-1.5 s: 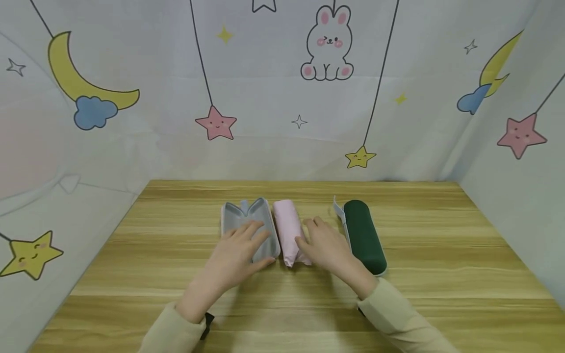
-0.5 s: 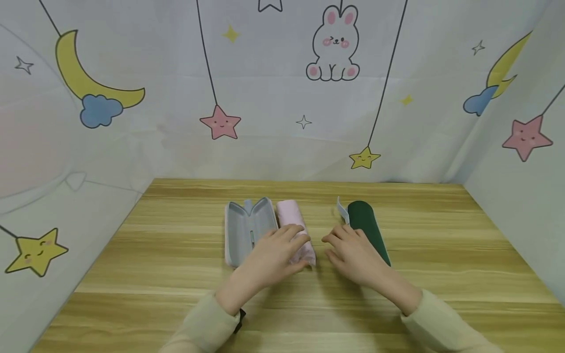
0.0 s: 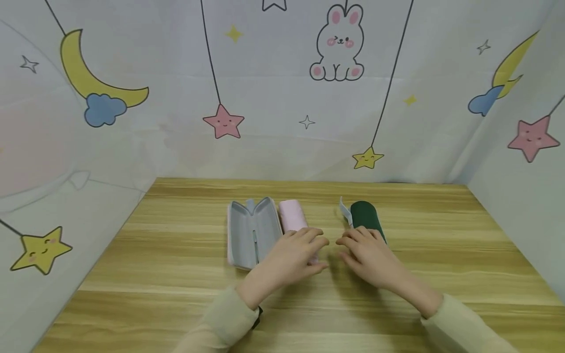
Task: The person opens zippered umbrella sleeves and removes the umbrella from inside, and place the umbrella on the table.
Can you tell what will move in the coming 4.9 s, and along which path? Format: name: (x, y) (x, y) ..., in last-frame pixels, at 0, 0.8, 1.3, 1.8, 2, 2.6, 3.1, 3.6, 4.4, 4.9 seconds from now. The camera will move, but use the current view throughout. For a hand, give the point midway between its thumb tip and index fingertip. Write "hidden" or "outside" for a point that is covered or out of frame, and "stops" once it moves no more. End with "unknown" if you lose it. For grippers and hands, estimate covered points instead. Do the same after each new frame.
left hand: (322, 253) (338, 252) (352, 249) (369, 253) (376, 256) stops
right hand: (333, 248) (346, 234) (350, 214) (348, 206) (347, 204) (341, 206) (338, 209) (338, 214) (337, 209) (339, 205)

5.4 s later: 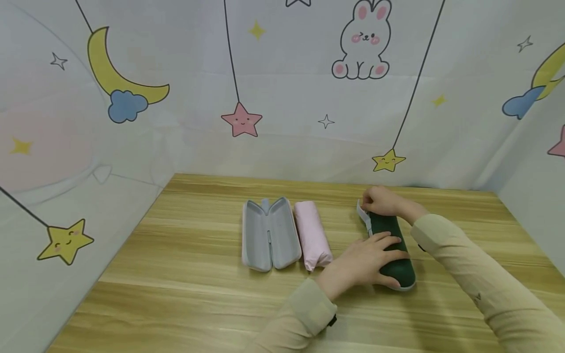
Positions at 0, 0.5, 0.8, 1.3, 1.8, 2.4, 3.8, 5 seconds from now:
right hand: (357, 208) (358, 206) (359, 205) (361, 204) (364, 205) (365, 204) (370, 202) (370, 200)

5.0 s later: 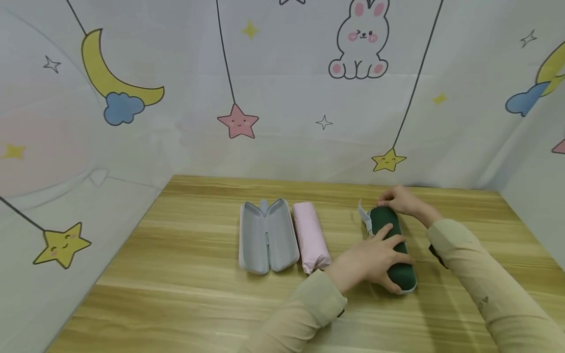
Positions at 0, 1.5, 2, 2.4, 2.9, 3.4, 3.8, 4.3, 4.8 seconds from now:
right hand: (370, 205) (386, 213) (387, 214) (388, 214) (391, 216) (393, 216) (395, 220) (396, 223) (397, 225)

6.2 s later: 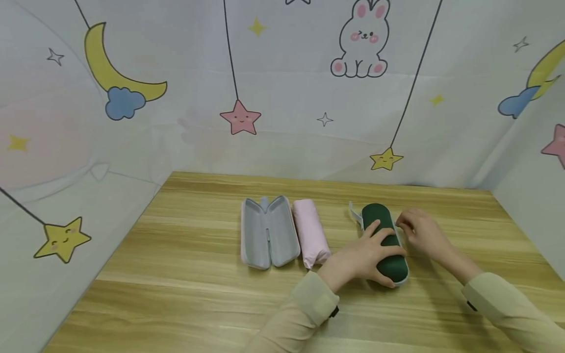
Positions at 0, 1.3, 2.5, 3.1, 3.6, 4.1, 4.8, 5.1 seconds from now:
right hand: (391, 225) (393, 233) (396, 241) (399, 247) (401, 252) (401, 255) (404, 261) (404, 262)

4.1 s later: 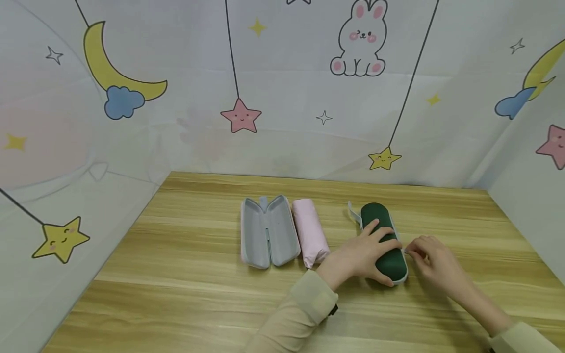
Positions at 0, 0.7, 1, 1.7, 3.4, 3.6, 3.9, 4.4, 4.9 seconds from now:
right hand: (400, 253) (403, 260) (403, 260) (404, 265) (406, 279) (406, 280) stops

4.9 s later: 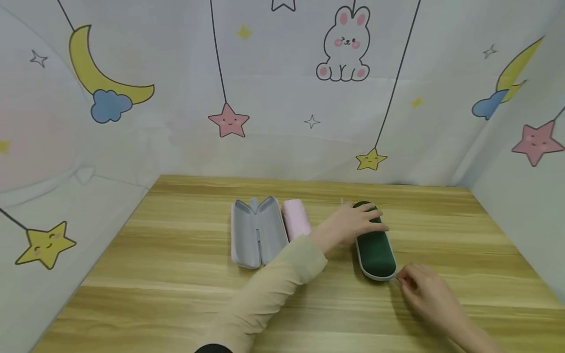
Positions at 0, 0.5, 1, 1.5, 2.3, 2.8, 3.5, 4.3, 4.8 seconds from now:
left hand: (366, 230) (373, 237) (370, 238) (369, 238) (369, 239) stops
right hand: (393, 279) (394, 280) (394, 281) (395, 281) (395, 282) (397, 283) (405, 281) stops

